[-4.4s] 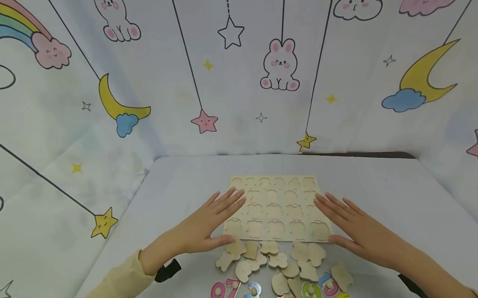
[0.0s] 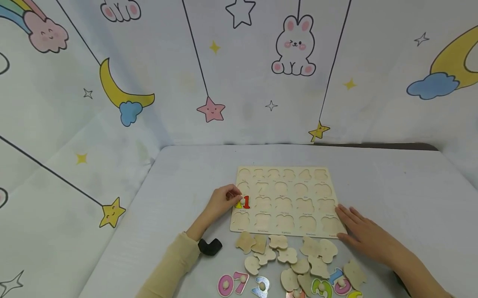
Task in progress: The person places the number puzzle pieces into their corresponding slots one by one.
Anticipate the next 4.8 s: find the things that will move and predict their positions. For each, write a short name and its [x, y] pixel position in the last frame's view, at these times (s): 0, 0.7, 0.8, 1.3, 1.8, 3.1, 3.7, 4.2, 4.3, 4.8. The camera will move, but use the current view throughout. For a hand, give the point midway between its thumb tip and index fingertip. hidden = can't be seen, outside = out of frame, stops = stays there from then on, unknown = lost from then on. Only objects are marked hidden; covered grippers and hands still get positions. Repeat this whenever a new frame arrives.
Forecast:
green and yellow number 16 piece: [246, 242] [246, 242] [246, 242] [247, 241] [246, 240] [240, 217] [242, 215] [242, 219] stops
left hand: [242, 198] [243, 203] [243, 206] [243, 246] [247, 245] [240, 215] [243, 213] [242, 220] stops

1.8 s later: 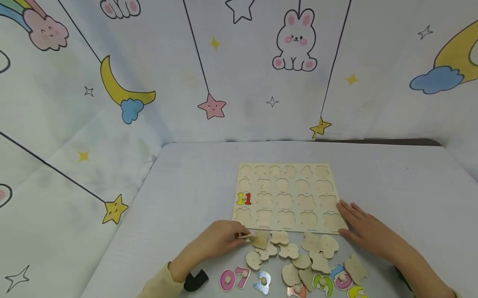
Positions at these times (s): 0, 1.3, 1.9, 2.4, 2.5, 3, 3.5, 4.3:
green and yellow number 16 piece: [247, 237] [241, 213] [244, 212] [244, 215] stops
left hand: [249, 242] [242, 211] [244, 210] [243, 216] [244, 217] [244, 219] [258, 243] [260, 239]

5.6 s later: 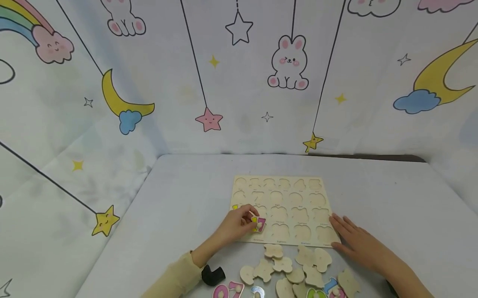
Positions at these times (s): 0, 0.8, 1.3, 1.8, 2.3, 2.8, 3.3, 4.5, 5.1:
red and yellow number 18 piece: [273, 251] [273, 251] [273, 251] [275, 255] [269, 260] [267, 236] [276, 225] [282, 230] [280, 229]
left hand: [259, 222] [258, 227] [268, 236] [275, 262] [270, 261] [267, 235] [277, 223] [282, 233] [270, 265]

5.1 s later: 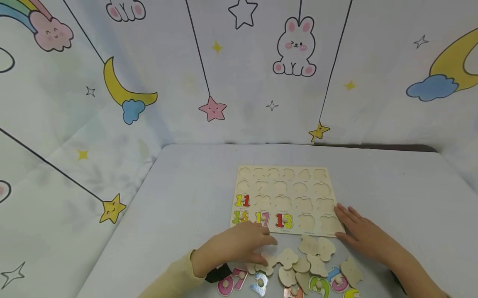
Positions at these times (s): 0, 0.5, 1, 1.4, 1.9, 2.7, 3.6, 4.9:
green and blue number 12 piece: [266, 265] [266, 260] [270, 247] [269, 247] [265, 238] [264, 200] stops
left hand: [273, 256] [269, 266] [271, 250] [270, 244] [268, 233] [263, 198] [265, 202] [257, 270]

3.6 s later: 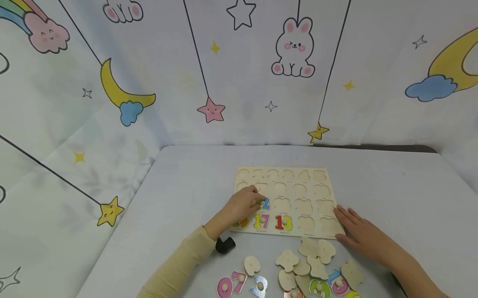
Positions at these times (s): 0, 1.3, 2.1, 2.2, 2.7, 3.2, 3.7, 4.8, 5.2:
orange-yellow number 6 piece: [252, 265] [255, 271] [255, 235] [251, 221] [241, 186] [241, 187] [242, 185] [243, 188] [245, 189]
left hand: [265, 203] [257, 273] [257, 238] [252, 225] [244, 187] [243, 188] [246, 185] [247, 190] [248, 191]

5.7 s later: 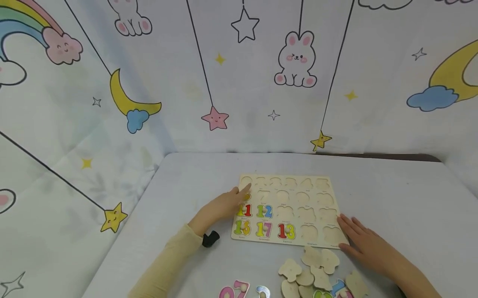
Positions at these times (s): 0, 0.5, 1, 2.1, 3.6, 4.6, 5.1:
blue number 2 piece: [263, 292] [263, 292] [263, 295] hidden [276, 179] stops
left hand: [248, 197] [258, 248] [261, 297] outside [279, 174] [279, 184] [258, 222]

